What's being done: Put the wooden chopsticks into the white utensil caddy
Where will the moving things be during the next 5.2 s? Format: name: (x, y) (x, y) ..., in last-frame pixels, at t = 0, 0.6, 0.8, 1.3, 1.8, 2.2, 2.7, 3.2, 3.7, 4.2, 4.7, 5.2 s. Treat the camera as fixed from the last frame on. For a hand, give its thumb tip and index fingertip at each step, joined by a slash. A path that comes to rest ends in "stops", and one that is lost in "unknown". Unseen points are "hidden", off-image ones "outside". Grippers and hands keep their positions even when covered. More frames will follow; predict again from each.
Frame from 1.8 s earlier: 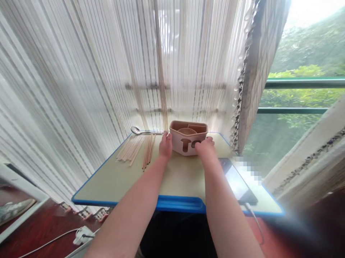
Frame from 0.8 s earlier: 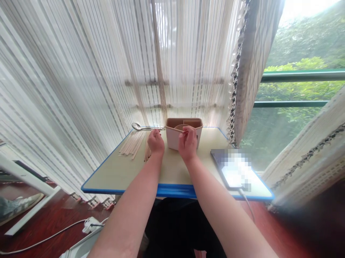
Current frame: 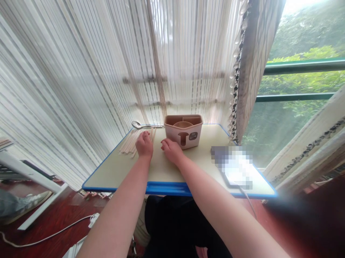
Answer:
brown wooden chopstick: hidden hidden hidden (150, 141) (150, 141) (149, 141) (155, 142) (156, 141) (150, 141) (149, 137) (163, 98) (176, 86)
left hand: (145, 133)/(150, 133) (141, 129)/(146, 131) (141, 131)/(145, 134) (133, 132)/(141, 134) (135, 132)/(142, 135) (135, 132)/(142, 136) (136, 133)/(142, 137) (145, 135)/(146, 136) (146, 134)/(145, 135) (147, 132)/(147, 131) (160, 89)/(160, 86) (177, 85)/(175, 82)
right hand: (163, 143)/(161, 143) (161, 144)/(158, 140) (161, 147)/(156, 144) (155, 153)/(149, 149) (152, 153)/(149, 151) (155, 154)/(150, 156) (161, 151)/(161, 152) (166, 151)/(165, 154) (161, 154)/(159, 155) (158, 153)/(157, 156) (166, 115)/(164, 120) (179, 101)/(178, 103)

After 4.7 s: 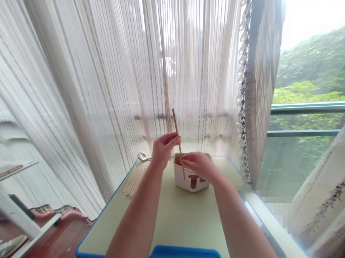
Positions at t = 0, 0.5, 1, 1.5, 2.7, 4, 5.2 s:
brown wooden chopstick: (179, 143) (190, 129) (192, 131) (192, 133) (193, 146) stops
left hand: (179, 138)/(177, 133) (192, 131)/(191, 128) (193, 132)/(192, 129) (193, 134)/(190, 129) (192, 137)/(191, 135) (182, 136)/(181, 134) (149, 167)/(149, 165)
right hand: (182, 161)/(179, 164) (192, 142)/(190, 144) (192, 145)/(191, 146) (194, 148)/(192, 150) (194, 153)/(194, 152) (193, 143)/(194, 142) (160, 192)/(161, 190)

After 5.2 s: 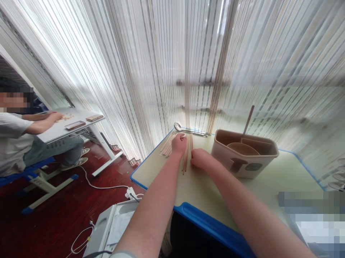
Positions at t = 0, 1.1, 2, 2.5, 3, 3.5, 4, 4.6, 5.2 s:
brown wooden chopstick: (192, 148) (193, 148) (194, 148) (200, 146) (250, 114) (266, 105) (273, 98) (266, 100) (247, 111)
right hand: (193, 162)/(194, 161) (192, 155)/(195, 160) (196, 155)/(198, 155) (205, 154)/(207, 159) (251, 133)/(250, 141) (267, 130)/(264, 135) (263, 124)/(261, 129) (258, 123)/(257, 128) (243, 132)/(242, 131)

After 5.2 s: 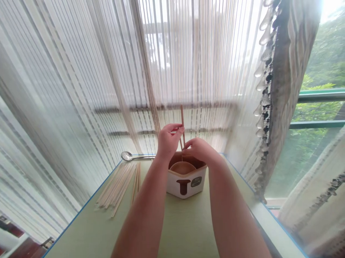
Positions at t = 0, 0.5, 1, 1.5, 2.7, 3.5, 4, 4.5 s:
brown wooden chopstick: (181, 145) (181, 145) (185, 145) (186, 146) (175, 152) stops
brown wooden chopstick: (183, 131) (181, 135) (186, 143) (188, 146) (177, 152) stops
brown wooden chopstick: hidden hidden hidden hidden (136, 200) (136, 200) (134, 182) (143, 167)
left hand: (184, 127)/(183, 125) (182, 127)/(180, 124) (185, 130)/(183, 121) (189, 130)/(185, 124) (134, 187)/(135, 183) unknown
right hand: (184, 152)/(184, 151) (184, 149)/(184, 151) (189, 151)/(188, 153) (190, 150)/(188, 153) (142, 202)/(138, 199) (142, 198)/(143, 196) (146, 177)/(146, 178) (147, 153)/(148, 155)

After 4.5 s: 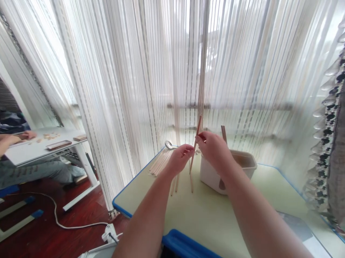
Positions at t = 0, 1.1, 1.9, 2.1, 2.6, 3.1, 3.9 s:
brown wooden chopstick: (223, 135) (234, 137) (226, 136) (225, 137) (224, 140) (228, 138) (227, 137)
brown wooden chopstick: (225, 135) (236, 138) (228, 137) (226, 137) (226, 140) (229, 139) (229, 137)
brown wooden chopstick: (196, 144) (272, 112) (247, 122) (234, 129) (228, 139) (231, 138) (231, 137)
left hand: (194, 151)/(194, 151) (228, 126)/(237, 122) (231, 130)/(229, 129) (229, 130)/(228, 128) (228, 133)/(227, 130) (233, 133)/(232, 132) (229, 134)/(225, 129)
right hand: (198, 136)/(197, 139) (268, 118)/(261, 117) (248, 125)/(243, 124) (235, 133)/(230, 132) (231, 147)/(227, 150) (233, 146)/(229, 149) (236, 142)/(234, 143)

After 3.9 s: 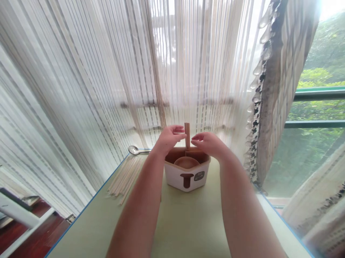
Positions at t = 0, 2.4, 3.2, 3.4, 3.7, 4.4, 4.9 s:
brown wooden chopstick: hidden (151, 181) (181, 132) (196, 126) (194, 112) (190, 124) (188, 132)
left hand: (186, 135)/(183, 129) (142, 160)/(140, 159) (174, 112)/(173, 111) (196, 105)/(193, 104) (196, 106)/(192, 102) (193, 116)/(191, 112) (190, 121)/(189, 120)

